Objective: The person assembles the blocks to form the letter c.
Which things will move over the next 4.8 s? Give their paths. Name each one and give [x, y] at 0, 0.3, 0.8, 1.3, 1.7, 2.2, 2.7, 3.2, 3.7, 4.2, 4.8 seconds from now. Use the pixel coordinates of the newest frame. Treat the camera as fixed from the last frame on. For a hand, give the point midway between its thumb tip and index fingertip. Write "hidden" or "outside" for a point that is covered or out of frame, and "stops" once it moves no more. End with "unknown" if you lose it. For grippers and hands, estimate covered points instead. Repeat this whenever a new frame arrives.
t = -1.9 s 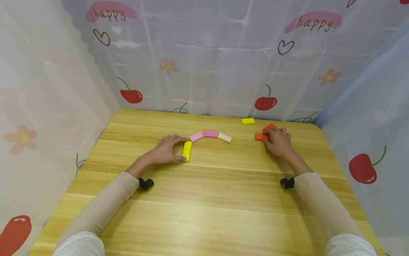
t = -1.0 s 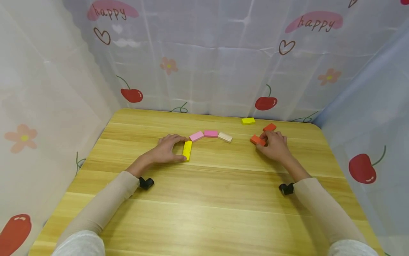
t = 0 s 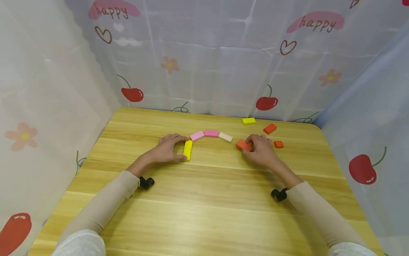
orange-red rectangular block: [244, 146] [239, 149] [230, 153] [224, 156] [216, 158] [207, 161] [200, 164] [195, 166] [194, 167] stops
right hand: [247, 147] [242, 151] [234, 155] [227, 158] [219, 159] [210, 162] [202, 165] [199, 168] [199, 169] [198, 171] [198, 172]

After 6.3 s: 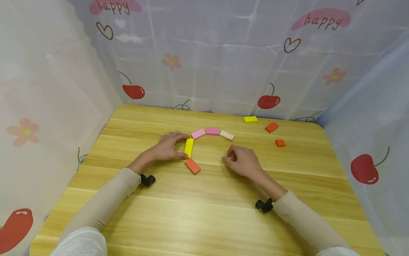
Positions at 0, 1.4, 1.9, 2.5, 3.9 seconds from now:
right hand: [227, 158] [271, 129] [276, 126] [277, 129] [270, 133]

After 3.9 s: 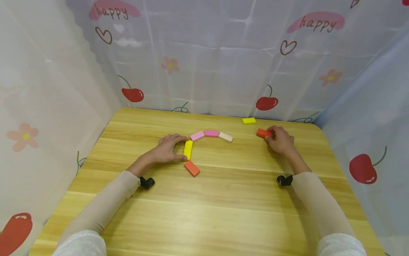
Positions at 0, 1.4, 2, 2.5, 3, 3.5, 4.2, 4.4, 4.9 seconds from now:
orange-red rectangular block: [264, 134] [257, 142] [251, 145] [247, 148] [242, 151] [238, 153] [230, 158] [229, 159] [224, 163]
right hand: [268, 134] [261, 142] [256, 146] [251, 148] [246, 151] [241, 154] [235, 158] [233, 159] [227, 163]

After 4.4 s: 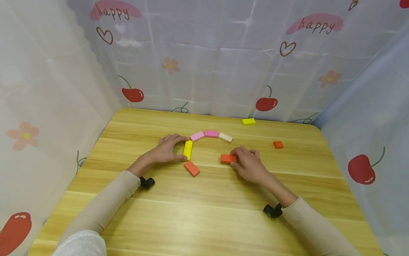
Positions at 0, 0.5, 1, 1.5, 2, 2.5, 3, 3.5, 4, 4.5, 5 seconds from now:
orange-red rectangular block: [229, 159] [223, 163] [218, 166] [213, 170] [209, 172] [208, 175] stops
right hand: [232, 160] [227, 163] [222, 166] [216, 171] [213, 173] [211, 177] [210, 178] [210, 178] [216, 171] [226, 162] [236, 150]

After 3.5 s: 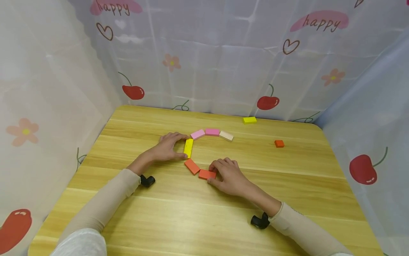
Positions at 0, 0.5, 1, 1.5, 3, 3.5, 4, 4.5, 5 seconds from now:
right hand: [211, 176] [216, 170] [227, 161] [237, 149] [255, 124] stops

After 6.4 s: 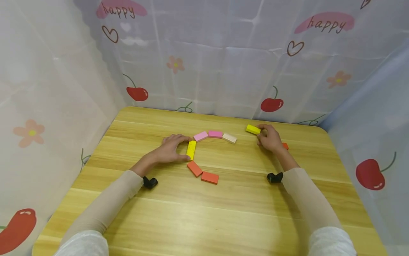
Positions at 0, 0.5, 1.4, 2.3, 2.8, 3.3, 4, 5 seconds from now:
yellow rectangular block: [253, 130] [253, 135] [251, 144] [245, 154] [242, 161] [236, 170] [230, 175] [228, 177]
right hand: [259, 131] [259, 136] [258, 144] [251, 154] [249, 160] [243, 169] [237, 174] [234, 177]

